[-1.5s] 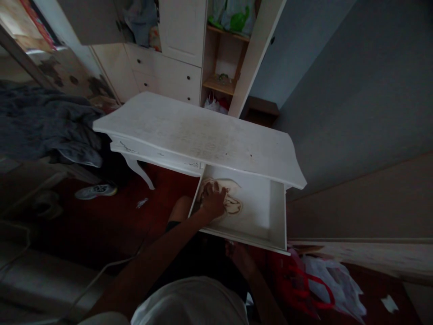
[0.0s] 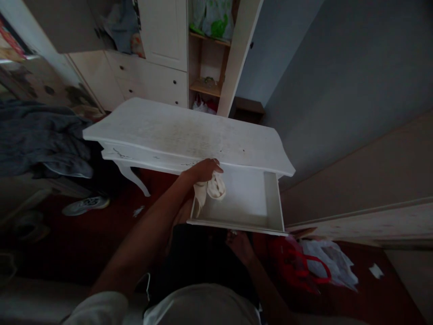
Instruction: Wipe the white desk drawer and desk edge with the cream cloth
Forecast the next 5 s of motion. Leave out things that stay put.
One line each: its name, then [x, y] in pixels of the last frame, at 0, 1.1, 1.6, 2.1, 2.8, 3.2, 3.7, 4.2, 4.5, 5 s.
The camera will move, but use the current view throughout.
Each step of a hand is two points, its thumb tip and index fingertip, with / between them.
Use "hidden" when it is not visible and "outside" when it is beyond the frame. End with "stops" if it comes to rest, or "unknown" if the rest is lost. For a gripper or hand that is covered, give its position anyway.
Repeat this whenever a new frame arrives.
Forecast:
cream cloth: [210, 190] [260, 225] [276, 206] [259, 192] [254, 206] [255, 213] [245, 210] [217, 194] [217, 188] [219, 185]
left hand: [208, 174]/[222, 173] [267, 229]/[270, 216] [281, 202]/[278, 194] [262, 174]/[256, 172] [266, 195]/[263, 194] [266, 221]/[263, 215] [252, 219]/[254, 219] [224, 192]/[222, 179] [225, 194]/[218, 175] [232, 180]/[230, 169]

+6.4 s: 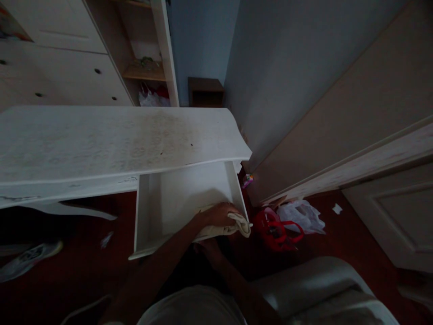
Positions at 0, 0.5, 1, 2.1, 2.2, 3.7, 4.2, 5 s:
cream cloth: [225, 224] [173, 240] [175, 236] [155, 113] [161, 122] [160, 141] stops
white desk drawer: [191, 207] [193, 204] [195, 203] [199, 205] [197, 206] [193, 203] [196, 192] [192, 176]
left hand: [233, 223]/[241, 219] [174, 239]/[187, 226] [176, 233]/[186, 217] [145, 98]/[137, 79] [157, 110]/[149, 93] [117, 157]/[115, 153] stops
right hand: [196, 240]/[195, 242] [193, 240]/[193, 241] [199, 240]/[196, 243] [199, 239]/[196, 243] [199, 239]/[196, 243] [199, 234]/[195, 237] [201, 211]/[197, 215] [196, 176]/[190, 182]

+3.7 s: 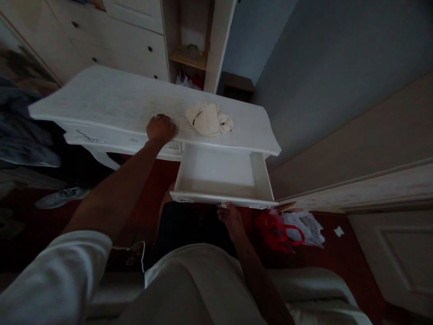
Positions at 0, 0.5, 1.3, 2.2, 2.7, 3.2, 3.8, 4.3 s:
cream cloth: [208, 119] [208, 119] [208, 119] [208, 119] [208, 119] [208, 119] [208, 119] [214, 132]
white desk drawer: [223, 178] [227, 170] [224, 158] stops
right hand: [226, 202]/[221, 205] [230, 185]/[225, 189] [228, 157]/[221, 161] [226, 152]/[220, 155] [256, 139]/[253, 141] [263, 133]/[260, 135] stops

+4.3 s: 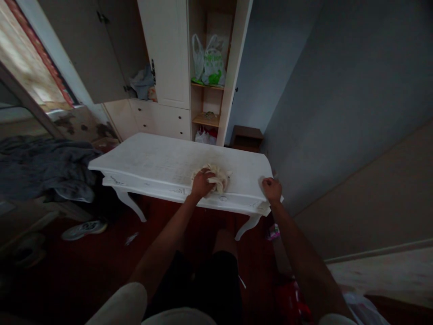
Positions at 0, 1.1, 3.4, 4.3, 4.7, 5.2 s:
cream cloth: [212, 179] [221, 209] hidden [194, 203] [190, 204] [197, 212]
left hand: [212, 182]/[216, 177] [215, 200]/[217, 199] unknown

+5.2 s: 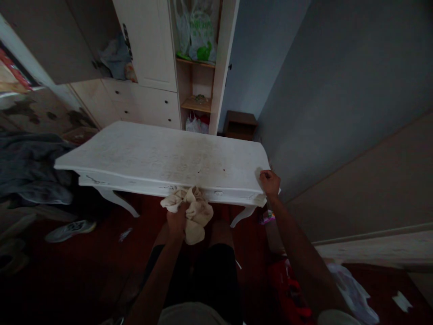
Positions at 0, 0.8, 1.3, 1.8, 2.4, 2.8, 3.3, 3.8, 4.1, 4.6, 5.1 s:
cream cloth: [191, 211] [212, 162] [206, 164] [218, 163] [216, 166] [216, 166] [216, 166] [216, 166] [214, 164] [217, 162] [258, 172]
left hand: [187, 202]/[184, 199] [217, 158]/[213, 155] [191, 148]/[182, 156] [220, 169]/[217, 158] [176, 158]/[172, 154] [173, 162]/[175, 156] [170, 160]/[173, 162] stops
right hand: [262, 174]/[260, 172] [261, 173]/[259, 174] [261, 173]/[259, 174] [261, 172]/[260, 174] [261, 170]/[260, 176] [261, 170]/[260, 177] [259, 172]/[258, 177] [243, 167]/[247, 162] [207, 170]/[221, 147] [215, 166]/[216, 154] [256, 171]/[260, 158]

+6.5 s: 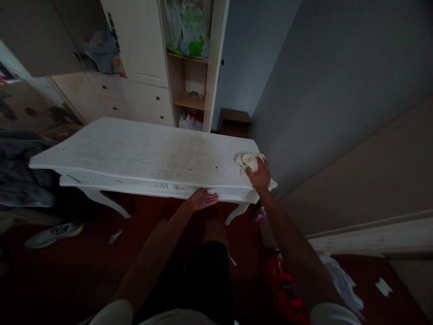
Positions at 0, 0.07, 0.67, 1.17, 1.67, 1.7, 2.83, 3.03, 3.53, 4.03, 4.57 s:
cream cloth: [252, 169] [252, 169] [252, 169] [253, 169] [252, 169] [253, 169] [223, 210] [218, 206] [180, 204] [177, 218] [172, 225]
white desk drawer: [212, 192] [211, 193] [209, 208] [212, 222] [209, 228] stops
left hand: [210, 191]/[212, 192] [210, 191]/[213, 193] [208, 226]/[213, 231] [206, 258]/[212, 263] unknown
right hand: [248, 167]/[256, 157] [248, 167]/[256, 157] [249, 168]/[256, 158] [249, 168]/[256, 158] [249, 168]/[258, 158] [249, 168]/[258, 158] [225, 204]/[235, 196] [217, 197]/[229, 190] [171, 198]/[174, 188] [173, 206]/[173, 201] [167, 226]/[160, 208]

